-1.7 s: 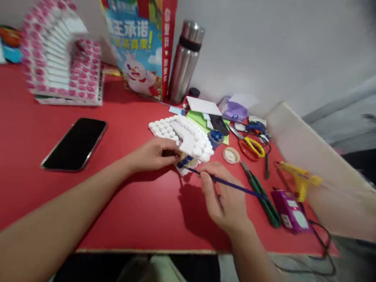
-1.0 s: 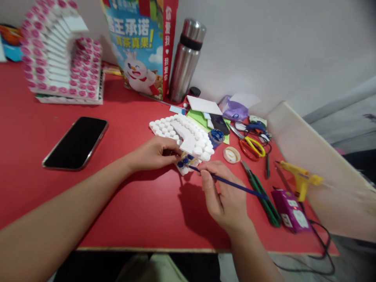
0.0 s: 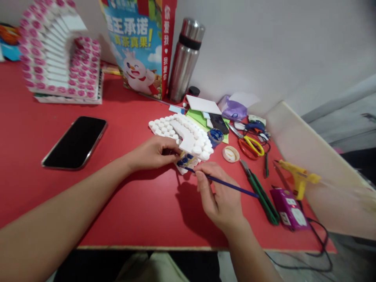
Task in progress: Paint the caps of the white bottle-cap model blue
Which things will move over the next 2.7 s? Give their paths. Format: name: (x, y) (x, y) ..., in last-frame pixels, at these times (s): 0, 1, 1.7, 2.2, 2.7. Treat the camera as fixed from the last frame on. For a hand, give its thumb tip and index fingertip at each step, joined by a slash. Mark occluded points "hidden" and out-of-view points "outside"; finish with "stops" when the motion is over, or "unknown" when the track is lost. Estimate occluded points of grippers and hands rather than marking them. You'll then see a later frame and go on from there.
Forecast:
blue paintbrush: (222, 182) (225, 180) (224, 180) (229, 179) (263, 148)
left hand: (180, 157)/(178, 161) (180, 158)/(180, 161) (179, 157)/(179, 161) (180, 158)/(178, 161) (178, 153)/(177, 153)
right hand: (199, 174)/(194, 173) (205, 174)/(199, 174) (204, 174)/(198, 175) (205, 172)/(200, 172) (275, 138)/(262, 148)

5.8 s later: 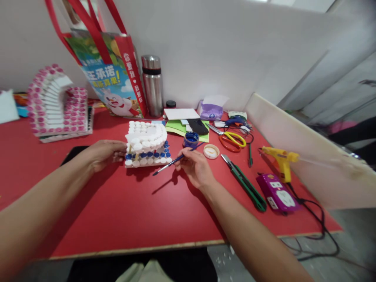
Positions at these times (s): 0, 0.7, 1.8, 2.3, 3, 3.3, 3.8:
white and blue bottle-cap model: hidden (139, 146) hidden (157, 143) stops
blue paintbrush: (179, 158) (175, 163) (205, 146) (226, 119) (214, 125) (213, 125) (217, 126)
right hand: (182, 150)/(180, 156) (178, 153)/(177, 160) (205, 136)/(202, 143) (219, 111)/(213, 122) (202, 126)/(200, 133) (203, 124)/(202, 132) (210, 117)/(208, 129)

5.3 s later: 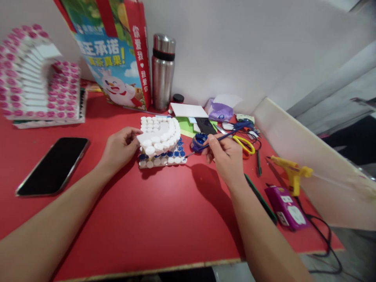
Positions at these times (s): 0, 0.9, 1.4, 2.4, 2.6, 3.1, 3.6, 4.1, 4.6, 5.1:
left hand: (139, 140)/(142, 135) (140, 139)/(142, 133) (146, 149)/(148, 134) (151, 151)/(151, 128) stops

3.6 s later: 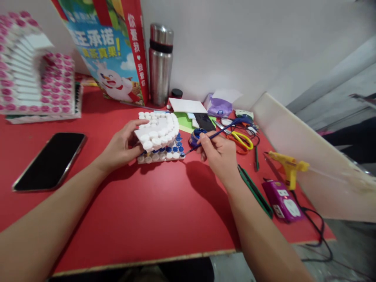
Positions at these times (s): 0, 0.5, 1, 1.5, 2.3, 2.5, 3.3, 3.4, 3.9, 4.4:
right hand: (200, 133)/(199, 146) (202, 131)/(201, 144) stops

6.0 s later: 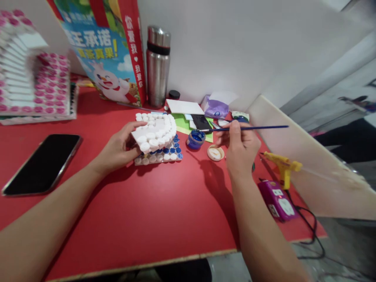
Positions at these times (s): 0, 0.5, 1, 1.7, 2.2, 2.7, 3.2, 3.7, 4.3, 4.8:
blue paintbrush: (242, 128) (224, 129) (240, 128) (212, 137) stops
right hand: (232, 119)/(224, 129) (215, 127)/(210, 133) (228, 120)/(222, 130) (200, 131)/(201, 145) (199, 133)/(199, 145) (198, 134)/(199, 147) (200, 132)/(201, 145) (202, 129)/(201, 142) (200, 131)/(199, 143) (200, 132)/(199, 144)

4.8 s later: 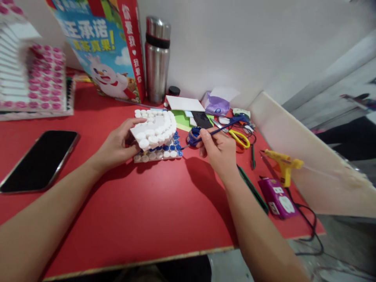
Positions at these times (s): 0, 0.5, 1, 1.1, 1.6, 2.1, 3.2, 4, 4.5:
right hand: (200, 128)/(199, 141) (200, 129)/(201, 142) (202, 128)/(201, 142) (201, 129)/(200, 142) (204, 127)/(203, 139) (201, 130)/(201, 144) (196, 133)/(196, 146) stops

